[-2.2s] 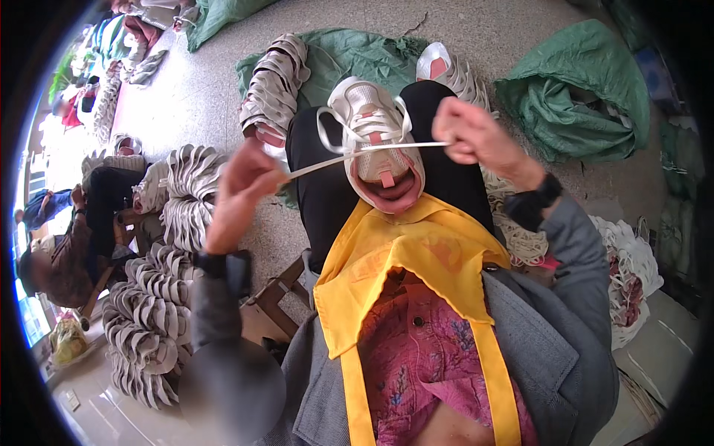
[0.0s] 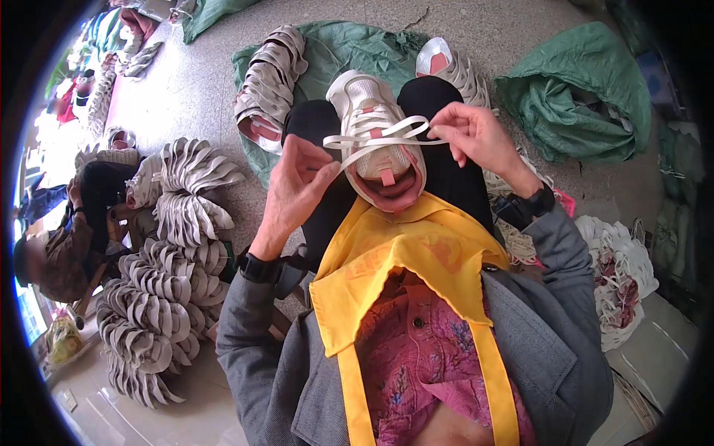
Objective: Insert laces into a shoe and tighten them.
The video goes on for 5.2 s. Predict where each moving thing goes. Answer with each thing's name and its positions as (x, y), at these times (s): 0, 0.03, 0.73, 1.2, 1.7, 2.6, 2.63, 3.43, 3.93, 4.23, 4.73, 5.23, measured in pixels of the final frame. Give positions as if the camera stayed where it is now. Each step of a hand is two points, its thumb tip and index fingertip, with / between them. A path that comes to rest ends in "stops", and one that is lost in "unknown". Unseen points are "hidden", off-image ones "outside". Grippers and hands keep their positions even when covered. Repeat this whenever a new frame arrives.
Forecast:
left hand: (335, 164)/(318, 153) (336, 168)/(320, 157) (301, 169)/(294, 169) (231, 196)/(228, 195) (224, 188)/(221, 187) (331, 167)/(322, 169) (332, 168)/(323, 170) (338, 160)/(331, 163) (342, 149)/(334, 153) stops
right hand: (435, 129)/(433, 127) (436, 135)/(435, 131) (462, 146)/(464, 142) (515, 147)/(514, 141) (506, 142)/(508, 141) (419, 136)/(417, 131) (419, 136)/(416, 132) (417, 141)/(417, 135) (429, 148)/(436, 144) (422, 156)/(429, 144) (421, 149)/(421, 141) (424, 150)/(419, 140)

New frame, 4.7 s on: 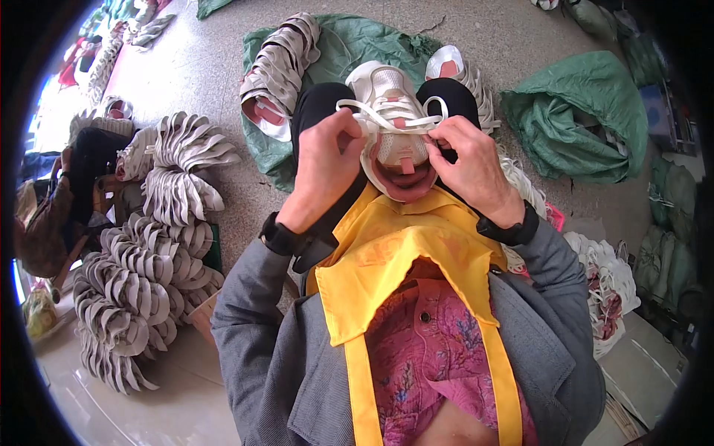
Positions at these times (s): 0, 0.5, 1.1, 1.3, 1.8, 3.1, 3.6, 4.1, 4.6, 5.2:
white and pink shoe upper: (394, 132) (393, 131) (391, 125) (395, 121) (386, 105) (392, 131) (392, 131) (390, 128) (362, 107) (353, 93)
white shoelace: (392, 125) (390, 123) (384, 118) (393, 121) (376, 111) (392, 128) (392, 127) (392, 127) (331, 119) (311, 67)
white and pink shoe upper: hidden hidden hidden hidden hidden hidden hidden hidden (417, 152) (399, 130)
left hand: (358, 140)/(354, 137) (360, 137)/(352, 137) (374, 149)/(362, 140) (373, 147)/(361, 140) (363, 145)/(356, 140) (345, 125)/(341, 130) (335, 145)/(321, 144) (392, 202)/(394, 182) (363, 169)/(354, 143) (349, 146)/(331, 105)
right hand: (434, 145)/(435, 137) (437, 146)/(434, 136) (423, 147)/(424, 138) (398, 191)/(403, 183) (375, 144)/(376, 137) (447, 129)/(451, 122) (454, 118)/(456, 119) (426, 147)/(437, 140) (434, 117)/(441, 115) (418, 178)/(410, 165)

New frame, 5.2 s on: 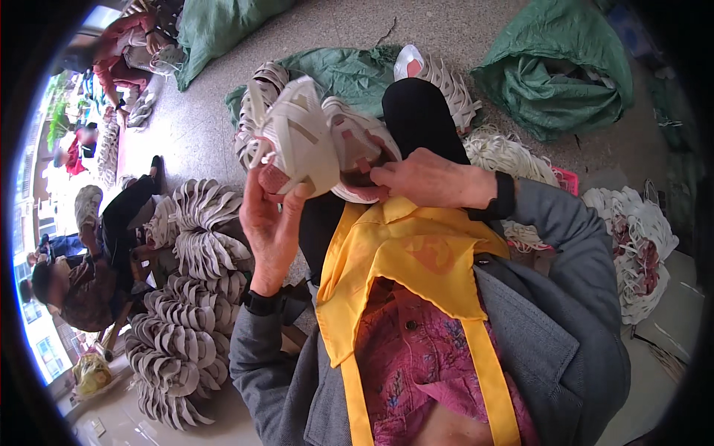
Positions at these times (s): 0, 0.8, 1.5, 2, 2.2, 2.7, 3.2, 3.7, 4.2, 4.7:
white and pink shoe upper: (295, 139) (249, 117) (344, 142) (349, 137) (329, 120) hidden hidden hidden hidden hidden
white shoelace: (260, 128) (290, 136) (315, 144) (332, 133) (309, 142) hidden hidden hidden hidden hidden
white and pink shoe upper: (359, 151) (459, 112) (459, 60) (402, 106) (374, 137) (355, 146) (353, 147) (350, 147) stops
left hand: (302, 185)/(280, 157) (213, 155)/(213, 130) (367, 195)/(359, 176) (380, 191)/(378, 174) (374, 193)/(361, 172) (340, 175)/(325, 162) (354, 182)/(345, 163) (358, 181)/(360, 168) (352, 182)/(351, 168) (340, 175)/(327, 152)
right hand: (394, 187)/(382, 178) (530, 72)/(505, 74) (544, 75)/(522, 65) (464, 121)/(451, 97) (427, 165)/(419, 144) (392, 204)/(383, 192) (396, 162)/(402, 147) (393, 160)/(402, 147) (388, 165)/(395, 155) (383, 165)/(388, 153)

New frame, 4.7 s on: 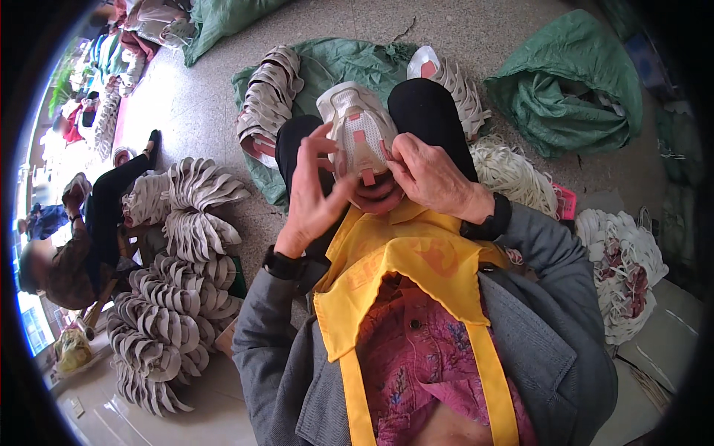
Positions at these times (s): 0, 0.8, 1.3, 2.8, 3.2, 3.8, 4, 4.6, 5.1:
white shoelace: hidden hidden hidden hidden (504, 96) (411, 106) (419, 115) (409, 141) (371, 152)
left hand: (349, 169)/(338, 144) (325, 129)/(330, 115) (320, 131)/(323, 128) unknown
right hand: (393, 164)/(400, 153) (389, 168)/(388, 148) (503, 158)/(503, 156) (504, 161)/(507, 164) (506, 90)/(501, 102) (462, 87)/(459, 93) (507, 90)/(506, 95) (433, 108)/(423, 96) (387, 144)/(389, 140)

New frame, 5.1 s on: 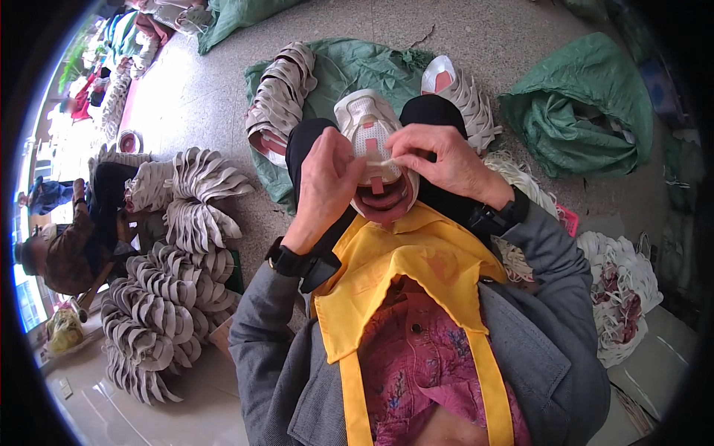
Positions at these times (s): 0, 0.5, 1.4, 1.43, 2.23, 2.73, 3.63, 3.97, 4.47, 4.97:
white shoelace: (382, 163) (380, 179) (395, 133) (395, 133) (401, 135) (399, 133) (394, 127) (391, 125) stops
left hand: (357, 158)/(346, 153) (364, 173)/(358, 167) (373, 139)/(354, 137) (374, 138)/(355, 137) (374, 134)/(362, 132) (371, 135)/(360, 133) stops
right hand: (399, 157)/(402, 153) (400, 178)/(400, 172) (403, 134)/(407, 135) (402, 135)/(406, 134) (398, 133)/(400, 129) (395, 130)/(398, 127) (389, 127)/(394, 124) (382, 126)/(386, 123) stops

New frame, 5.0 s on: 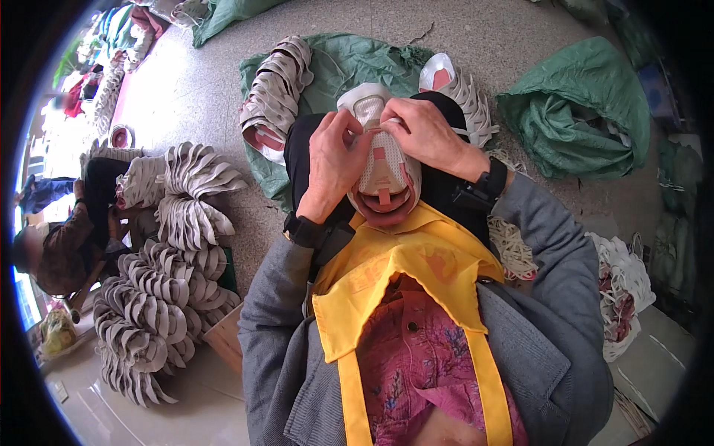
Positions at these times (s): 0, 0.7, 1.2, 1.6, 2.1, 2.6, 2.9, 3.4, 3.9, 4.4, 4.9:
white shoelace: (390, 122) (387, 121) (382, 127) (373, 124) (373, 127) (368, 131) (369, 130) stops
right hand: (386, 120)/(390, 116) (383, 121)/(385, 116) (383, 129)/(382, 120) (379, 125)/(380, 116) (392, 127)/(394, 117) (418, 133)/(418, 128) (420, 134)/(420, 129) (422, 141)/(423, 136) (470, 144)/(468, 138) (503, 177)/(498, 175) (563, 154)/(558, 145)

